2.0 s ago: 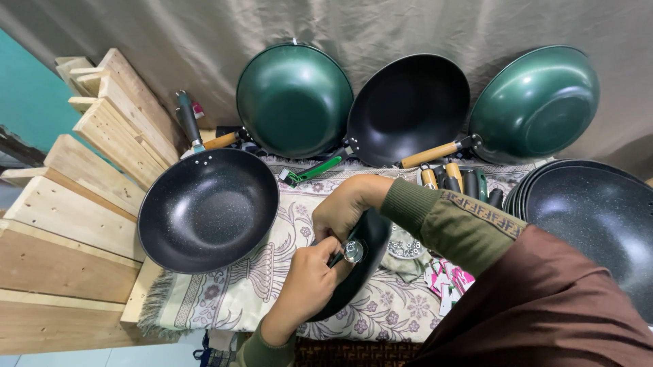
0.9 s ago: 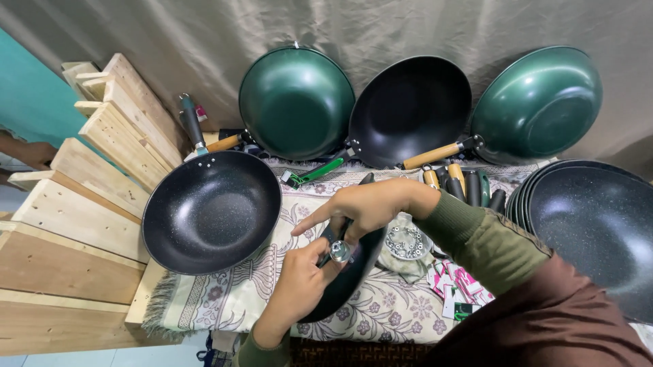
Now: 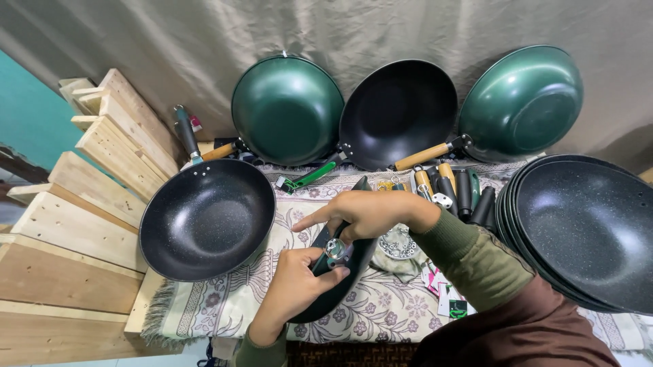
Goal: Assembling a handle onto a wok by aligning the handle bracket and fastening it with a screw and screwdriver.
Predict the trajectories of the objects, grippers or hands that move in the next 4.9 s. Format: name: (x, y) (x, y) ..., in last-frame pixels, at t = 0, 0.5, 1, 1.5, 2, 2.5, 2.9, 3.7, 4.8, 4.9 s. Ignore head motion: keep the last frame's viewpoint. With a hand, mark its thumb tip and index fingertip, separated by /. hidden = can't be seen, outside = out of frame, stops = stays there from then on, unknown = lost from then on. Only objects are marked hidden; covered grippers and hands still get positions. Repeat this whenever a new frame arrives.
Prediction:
green wok with dark interior: (340, 259) (339, 258) (338, 257) (337, 259) (339, 261) (339, 260) (331, 245) stops
wok handle with metal bracket: (336, 252) (335, 249) (333, 247) (332, 249) (333, 250) (333, 249) (312, 240) (314, 247) stops
left hand: (343, 272)/(326, 284) (341, 255)/(327, 277) (331, 259)/(330, 264) (330, 261)/(331, 264) (331, 267)/(330, 269) (334, 263)/(327, 276) (320, 251)/(313, 270) (323, 258)/(312, 279) stops
right hand: (355, 241)/(297, 229) (354, 241)/(301, 232) (354, 237)/(302, 233) (354, 243)/(305, 238) (355, 244)/(306, 238) (354, 245)/(308, 233) (376, 176)/(379, 165) (395, 235)/(395, 235) (393, 241)/(388, 233) (392, 239)/(389, 236)

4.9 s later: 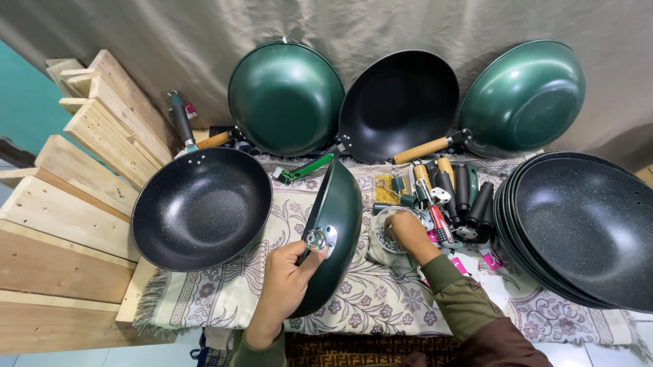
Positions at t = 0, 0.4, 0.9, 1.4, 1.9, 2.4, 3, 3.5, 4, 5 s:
wok handle with metal bracket: (317, 240) (317, 239) (318, 241) (318, 240) (320, 242) (324, 242) (325, 243) (327, 244) stops
left hand: (325, 251)/(313, 272) (323, 251)/(309, 273) (324, 253)/(314, 273) (325, 253)/(313, 273) (325, 254)/(320, 268) (329, 254)/(323, 268) (330, 251)/(323, 267) (334, 252)/(326, 269) (336, 255)/(336, 263) (337, 255)/(341, 259)
right hand: (389, 232)/(387, 229) (399, 234)/(396, 235) (394, 237)/(394, 235) (394, 239)/(398, 235) (397, 234)/(400, 235) (370, 225)/(370, 220) (340, 252)/(343, 248) (346, 254)/(343, 243) (347, 255)/(342, 246) (339, 258)/(344, 247)

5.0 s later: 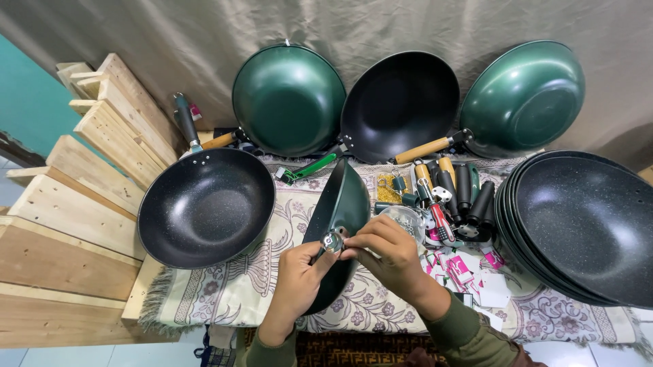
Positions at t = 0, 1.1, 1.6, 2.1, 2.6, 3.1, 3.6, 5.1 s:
left hand: (339, 251)/(343, 255) (333, 247)/(331, 262) (331, 247)/(331, 259) (334, 248)/(339, 255) (337, 250)/(339, 258) (337, 251)/(338, 249) (332, 248)/(337, 242) (330, 246)/(335, 229)
right hand: (341, 254)/(346, 243) (365, 253)/(342, 239) (346, 251)/(340, 236) (343, 248)/(341, 241) (345, 250)/(341, 245) (341, 248)/(349, 242) (338, 245)/(340, 237) (336, 242)/(338, 236)

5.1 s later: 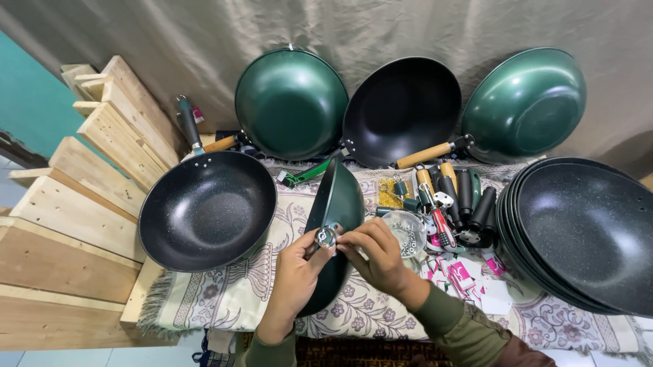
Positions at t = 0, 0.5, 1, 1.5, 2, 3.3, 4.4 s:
wok handle with metal bracket: (325, 238) (324, 237) (325, 240) (326, 238) (324, 239) (331, 246) (323, 250)
left hand: (333, 248)/(338, 231) (329, 248)/(334, 232) (331, 249)/(334, 233) (332, 247)/(335, 231) (329, 251)/(333, 235) (333, 257)/(332, 255) (327, 260)/(324, 262)
right hand: (339, 245)/(341, 238) (341, 243)/(336, 237) (345, 243)/(339, 244) (341, 246)/(340, 241) (339, 249)/(339, 246) (335, 239)/(326, 217) (400, 237)/(394, 240)

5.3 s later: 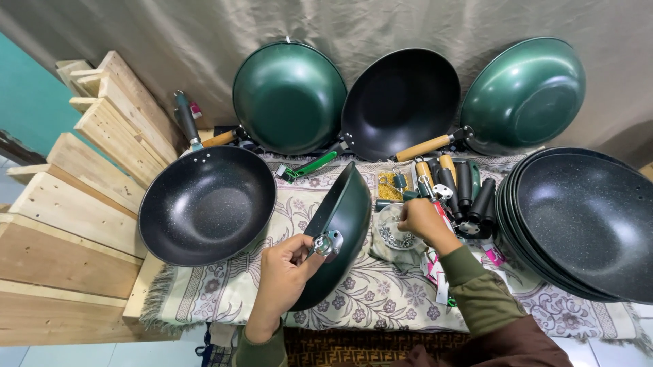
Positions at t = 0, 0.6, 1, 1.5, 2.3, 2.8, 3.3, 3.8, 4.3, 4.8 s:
green wok with dark interior: (338, 236) (339, 239) (338, 243) (336, 242) (336, 241) (331, 237) (330, 229) stops
wok handle with metal bracket: (324, 245) (329, 252) (335, 250) (340, 249) (336, 248) (331, 244) (325, 237) stops
left hand: (326, 253)/(323, 257) (326, 265)/(324, 262) (336, 257)/(336, 254) (337, 259)/(340, 252) (334, 259)/(336, 252) (334, 250)/(339, 244) (330, 245)/(333, 235) (326, 244)/(329, 239) (326, 245)/(330, 232) (331, 241)/(331, 225)
right hand: (404, 228)/(404, 224) (362, 181)/(361, 176) (335, 221)/(326, 222) (343, 225)/(335, 231) (336, 229)/(331, 236) (322, 219)/(320, 215) (386, 193)/(382, 188) (401, 230)/(404, 233) (399, 231)/(402, 233) (385, 206)/(387, 203)

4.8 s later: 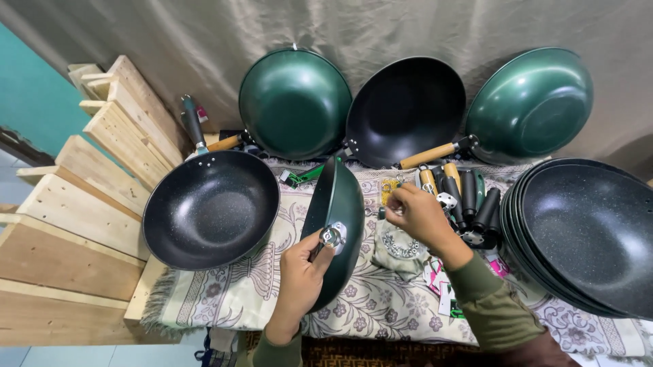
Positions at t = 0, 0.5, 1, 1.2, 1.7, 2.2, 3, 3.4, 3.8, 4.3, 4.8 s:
left hand: (338, 244)/(338, 229) (337, 244)/(338, 231) (338, 243)/(340, 232) (339, 245)/(341, 235) (339, 244)/(340, 231) (338, 246)/(341, 234) (339, 249)/(341, 235) (341, 249)/(340, 234) (344, 250)/(343, 234) (345, 251)/(345, 236) (346, 251)/(345, 240)
right hand: (392, 211)/(394, 208) (347, 231)/(354, 233) (343, 232)/(338, 223) (344, 232)/(335, 222) (344, 232)/(335, 210) (344, 235)/(345, 226) (374, 236)/(362, 242) (368, 237)/(347, 221) (350, 236)/(344, 230) (352, 234)/(348, 230) (349, 235)/(351, 227)

